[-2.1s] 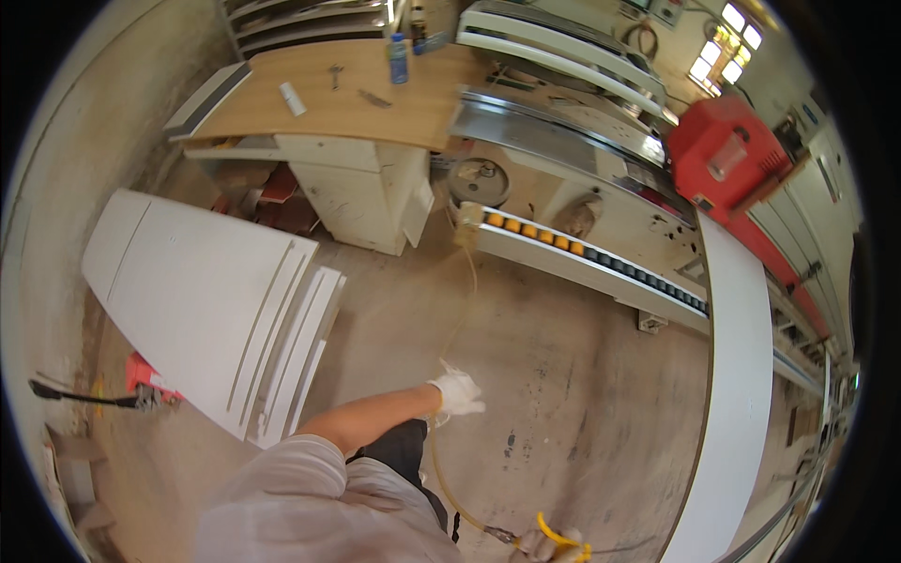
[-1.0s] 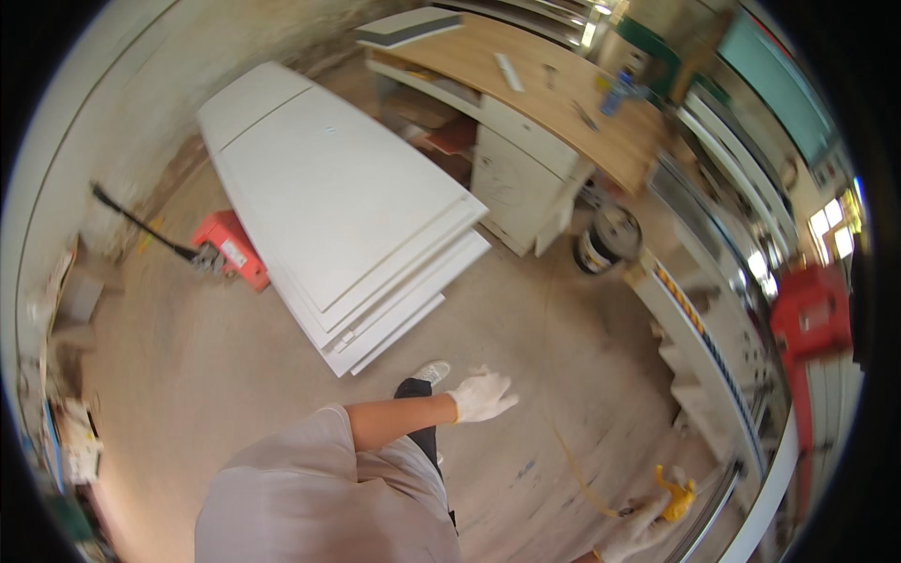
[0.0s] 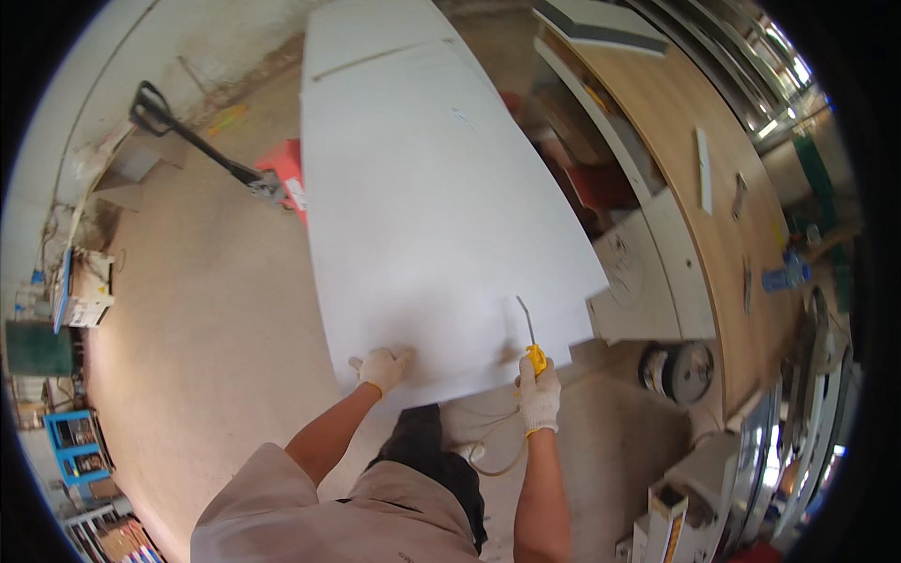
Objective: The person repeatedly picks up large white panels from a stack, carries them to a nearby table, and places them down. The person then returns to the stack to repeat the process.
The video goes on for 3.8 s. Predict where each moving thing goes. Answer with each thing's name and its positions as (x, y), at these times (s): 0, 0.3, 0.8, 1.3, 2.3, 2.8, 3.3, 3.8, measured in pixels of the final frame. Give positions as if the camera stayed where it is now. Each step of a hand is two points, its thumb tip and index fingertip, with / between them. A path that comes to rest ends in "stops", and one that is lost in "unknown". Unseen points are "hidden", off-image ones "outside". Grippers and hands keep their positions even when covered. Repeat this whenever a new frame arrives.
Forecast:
yellow air blow gun: (536, 358) (574, 450) (575, 481) (573, 462) (514, 466) (493, 540) outside outside
large white panel: (439, 218) (452, 236) (461, 247) (456, 251) (466, 307) (451, 361) (511, 514) outside
left hand: (412, 353)/(394, 370) (410, 347)/(409, 369) (451, 353)/(457, 363) (435, 412)/(432, 394) (341, 317)/(332, 341) (296, 278)/(313, 287) (371, 331)/(400, 333) (632, 436)/(599, 424)
right hand: (525, 359)/(528, 368) (560, 446)/(554, 453) (563, 474)/(555, 481) (564, 451)/(547, 463) (514, 457)/(512, 455) (489, 527)/(495, 523) outside outside

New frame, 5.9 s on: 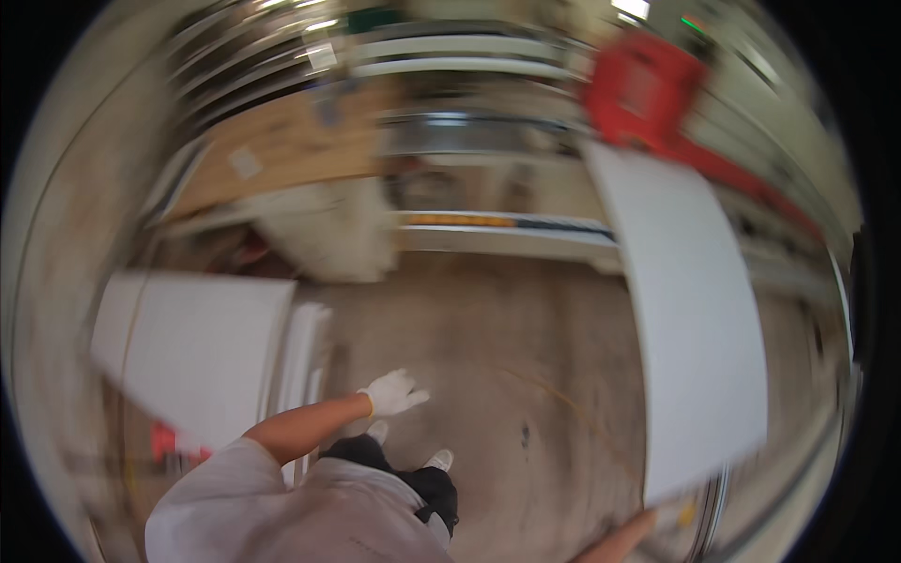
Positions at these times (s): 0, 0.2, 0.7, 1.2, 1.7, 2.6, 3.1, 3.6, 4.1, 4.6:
yellow air blow gun: (686, 514) (580, 487) (304, 342) (302, 398) (288, 278) (389, 431) (432, 436) (423, 393) (394, 378) (443, 407)
large white panel: (693, 317) (674, 229) hidden hidden hidden hidden hidden hidden hidden hidden
large white panel: (204, 352) (204, 352) (203, 357) (203, 364) (202, 362) (225, 385) (249, 399) (250, 397) (246, 395) (255, 393)
left hand: (437, 391)/(418, 389) (273, 431)/(275, 445) (282, 444)/(279, 451) (292, 459)/(292, 451) (258, 459)/(269, 480) (271, 482)/(294, 494) (342, 473)/(362, 474) (304, 478)/(328, 488) (315, 482)/(321, 489) (225, 465)/(241, 464)
right hand: (702, 465)/(702, 472) (583, 416)/(594, 414) (300, 350)/(310, 342) (296, 394)/(310, 393) (281, 284)/(292, 289) (388, 417)/(393, 432) (425, 429)/(431, 443) (411, 391)/(413, 397) (381, 383)/(387, 383) (416, 406)/(445, 402)

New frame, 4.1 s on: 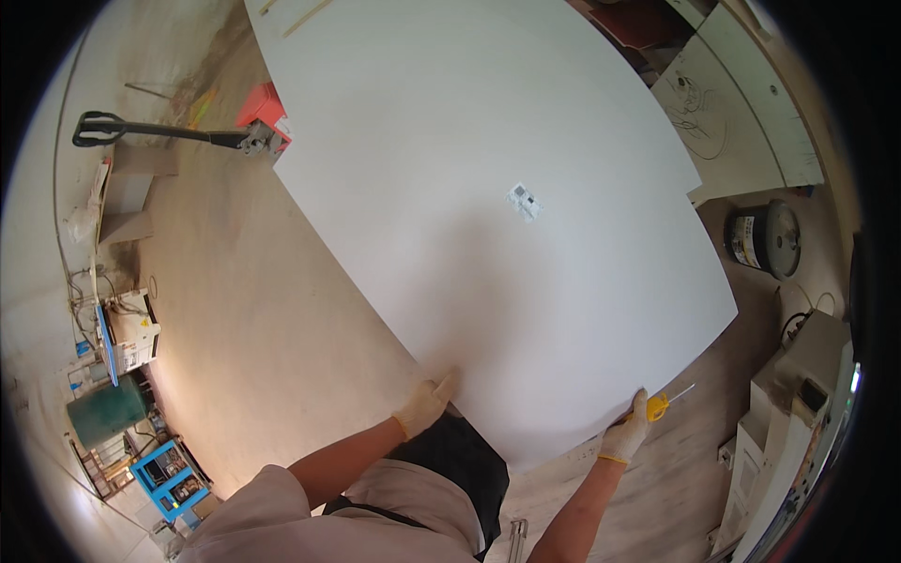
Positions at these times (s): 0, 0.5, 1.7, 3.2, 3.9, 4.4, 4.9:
yellow air blow gun: (656, 407) (669, 553) outside outside (725, 312) (570, 199) (470, 174)
large white panel: (507, 232) (605, 376) (778, 489) (751, 553) hidden hidden hidden
left hand: (456, 382)/(445, 373) (344, 263)/(367, 264) (843, 332)/(822, 299) (756, 514)/(765, 492) (413, 252)/(404, 274) (419, 256)/(420, 285) (332, 117)/(329, 112)
right hand: (645, 395)/(639, 384) (666, 539)/(669, 533) outside outside (704, 312)/(699, 306) (554, 203)/(554, 205) (453, 175)/(464, 176)

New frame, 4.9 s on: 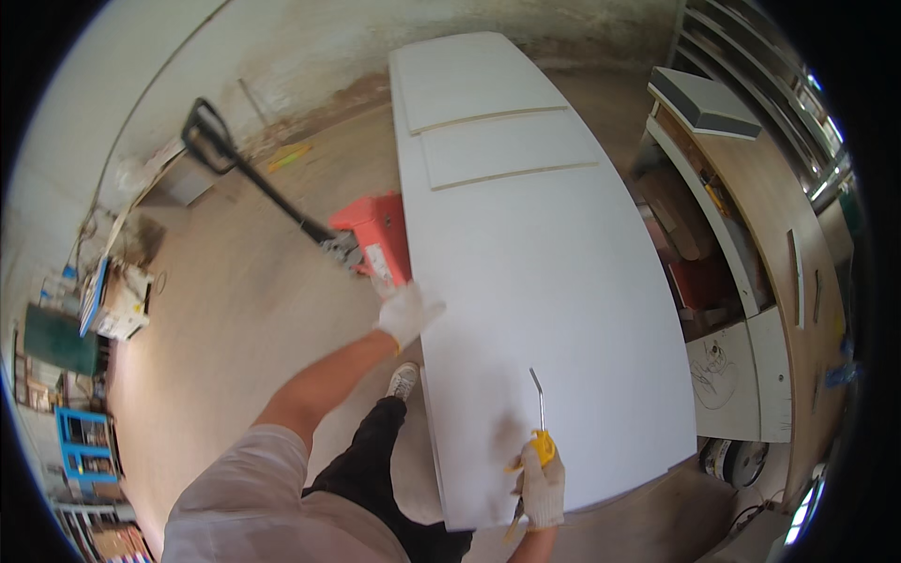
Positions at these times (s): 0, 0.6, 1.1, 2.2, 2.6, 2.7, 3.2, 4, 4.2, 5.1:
yellow air blow gun: (542, 446) (540, 427) (524, 428) outside (534, 486) (551, 434) (456, 288) (562, 529) (598, 535) (519, 390)
squarish white panel: (472, 79) (472, 79) (467, 89) (502, 246) (495, 280) (493, 274) (490, 270) (500, 323) (502, 350) (483, 373)
long white panel: (504, 145) (504, 145) (471, 154) (525, 403) (553, 458) (585, 452) (580, 445) (409, 226) stops
left hand: (435, 311)/(431, 300) (429, 206)/(440, 199) (398, 162)/(394, 185) (511, 444)/(489, 451) (449, 398)/(438, 410) (458, 399)/(446, 409) (470, 429)/(450, 433) (427, 407)/(421, 438) (435, 438)/(427, 462) (384, 381)/(381, 408)
right hand: (534, 448)/(534, 441) (522, 418)/(535, 422) (516, 421)/(525, 424) outside (537, 485)/(543, 494) (542, 432)/(543, 449) (459, 291)/(472, 308) (547, 523)/(533, 528) (584, 525)/(571, 526) (518, 397)/(534, 405)

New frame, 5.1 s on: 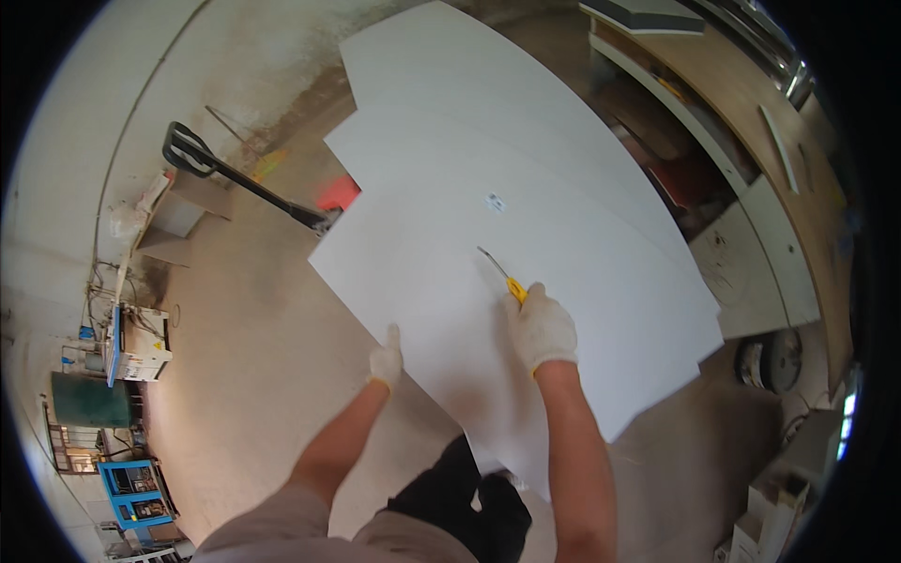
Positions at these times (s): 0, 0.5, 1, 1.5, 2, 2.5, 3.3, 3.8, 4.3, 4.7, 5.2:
yellow air blow gun: (517, 290) (488, 306) (570, 533) (669, 453) (635, 490) outside outside outside outside outside hidden
squarish white panel: (486, 296) (484, 298) (503, 311) (500, 314) (499, 356) (575, 464) outside outside outside hidden hidden
left hand: (393, 327)/(397, 357) (403, 347)/(396, 352) (383, 313)/(398, 320) (367, 302)/(381, 317) (351, 352)/(369, 356) (337, 358)/(364, 348) (785, 444)/(755, 433) (765, 509)/(740, 503) (767, 525)/(743, 519) outside/(739, 560) outside
right hand: (517, 294)/(538, 305) (491, 309)/(512, 319) (559, 536)/(576, 534) (657, 444)/(657, 444) (627, 474)/(633, 469) outside outside outside outside outside unknown

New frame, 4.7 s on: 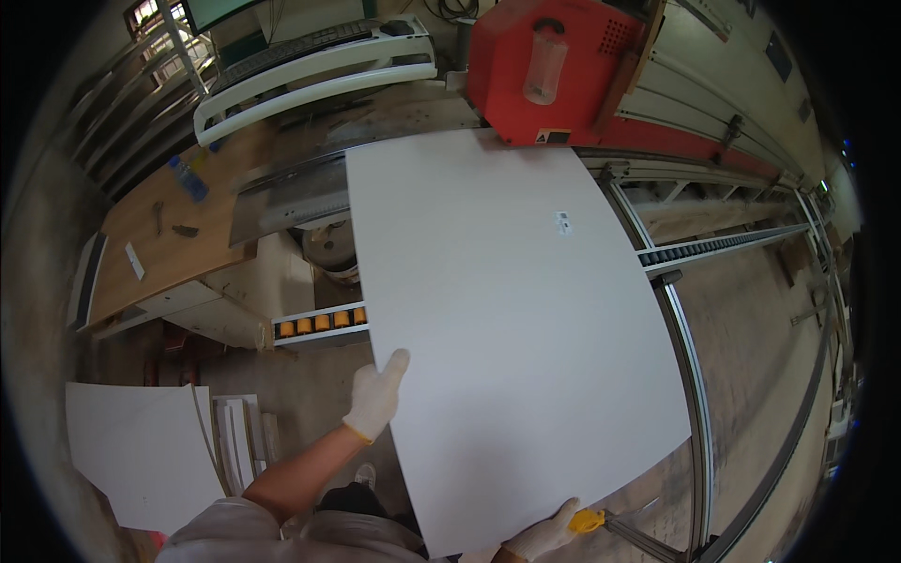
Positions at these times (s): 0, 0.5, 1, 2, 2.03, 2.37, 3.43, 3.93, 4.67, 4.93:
yellow air blow gun: (586, 521) (665, 453) (473, 518) (178, 484) (179, 474) (305, 512) (430, 501) outside outside outside
squarish white panel: (514, 331) (595, 304) (564, 220) hidden hidden hidden hidden hidden hidden hidden
long white panel: (162, 457) (162, 457) (162, 457) (174, 494) (178, 497) (187, 494) (238, 530) (252, 543) (298, 553) (321, 543)
left hand: (405, 353)/(403, 379) (484, 393)/(467, 402) (251, 524)/(260, 531) (287, 521)/(305, 516) (289, 522)/(308, 518) (278, 541)/(280, 538) outside (181, 533)/(195, 521) (252, 403)/(263, 425) (287, 409)/(290, 427)
right hand: (577, 499)/(573, 494) (657, 436)/(657, 441) (505, 459)/(525, 448) (177, 491)/(189, 483) (179, 486)/(192, 480) (298, 511)/(305, 502) (411, 506)/(423, 490) outside outside outside

